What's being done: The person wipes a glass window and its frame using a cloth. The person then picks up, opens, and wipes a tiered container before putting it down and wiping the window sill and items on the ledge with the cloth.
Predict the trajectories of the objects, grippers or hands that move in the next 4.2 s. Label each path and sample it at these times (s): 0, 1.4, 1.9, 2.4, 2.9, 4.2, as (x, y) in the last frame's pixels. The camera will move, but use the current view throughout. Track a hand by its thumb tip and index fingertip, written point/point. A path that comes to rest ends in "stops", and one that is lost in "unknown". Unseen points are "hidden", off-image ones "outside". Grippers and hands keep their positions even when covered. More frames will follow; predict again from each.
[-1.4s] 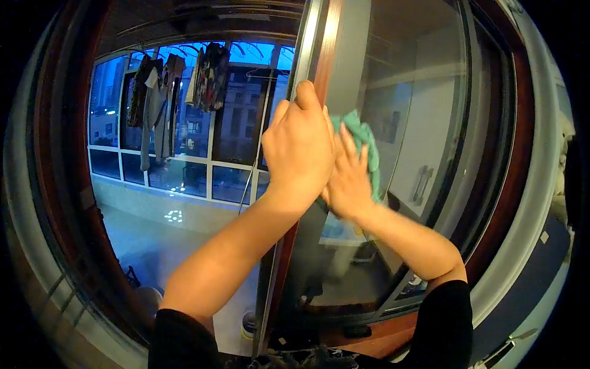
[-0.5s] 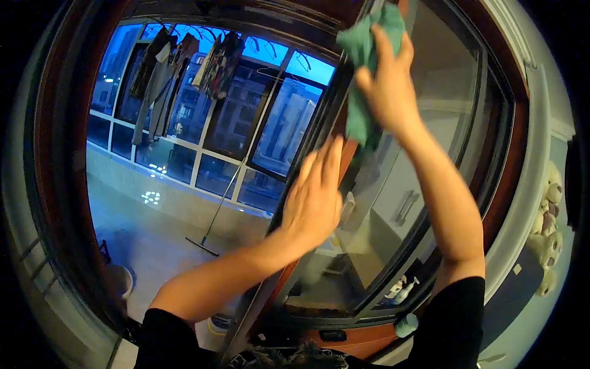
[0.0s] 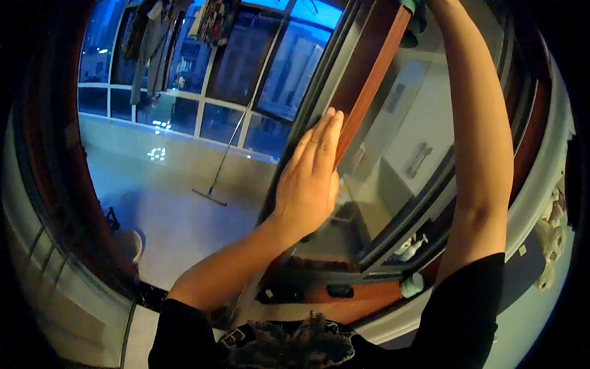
green cloth: (414, 20) hidden (291, 265) (335, 278) (350, 283) (381, 286)
left hand: (327, 171)/(330, 121) (303, 217)/(293, 193) (297, 215)/(278, 194) (304, 217)/(280, 195) (311, 218)/(281, 196) (349, 302)/(353, 291)
right hand: outside (341, 143)/(367, 118) (289, 279)/(280, 272) (340, 286)/(332, 279) (358, 282)/(351, 278) (388, 282)/(389, 270)

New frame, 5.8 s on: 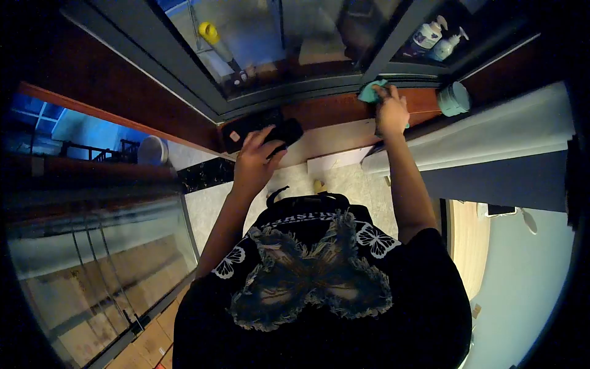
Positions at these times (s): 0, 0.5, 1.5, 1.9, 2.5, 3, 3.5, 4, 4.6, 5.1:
green cloth: (372, 92) (411, 167) (400, 172) (381, 162) (390, 171) (398, 176) (398, 178) (394, 173) stops
small black case: (283, 135) (366, 110) (403, 99) stops
black smartphone: (251, 128) (251, 128) (251, 128) (272, 126) (288, 127) (364, 114) (360, 107) stops
thin metal pin: hidden hidden hidden hidden hidden hidden (264, 115) (264, 115) (271, 118) (278, 120)
left hand: (282, 153)/(280, 142) (363, 124)/(365, 111) (300, 148)/(289, 119) (275, 149)/(261, 116) (293, 146)/(284, 117) (362, 130)/(362, 104) (356, 123)/(353, 99) (359, 124)/(353, 99) (268, 130)/(262, 119) (267, 126)/(265, 124)
right hand: (382, 106)/(375, 89) (423, 164)/(416, 156) (412, 164)/(396, 162) (390, 154)/(377, 151) (401, 165)/(390, 161) (406, 171)/(397, 166) (409, 173)/(395, 168) (403, 165)/(390, 164) (400, 160)/(387, 157) (399, 163)/(387, 160)

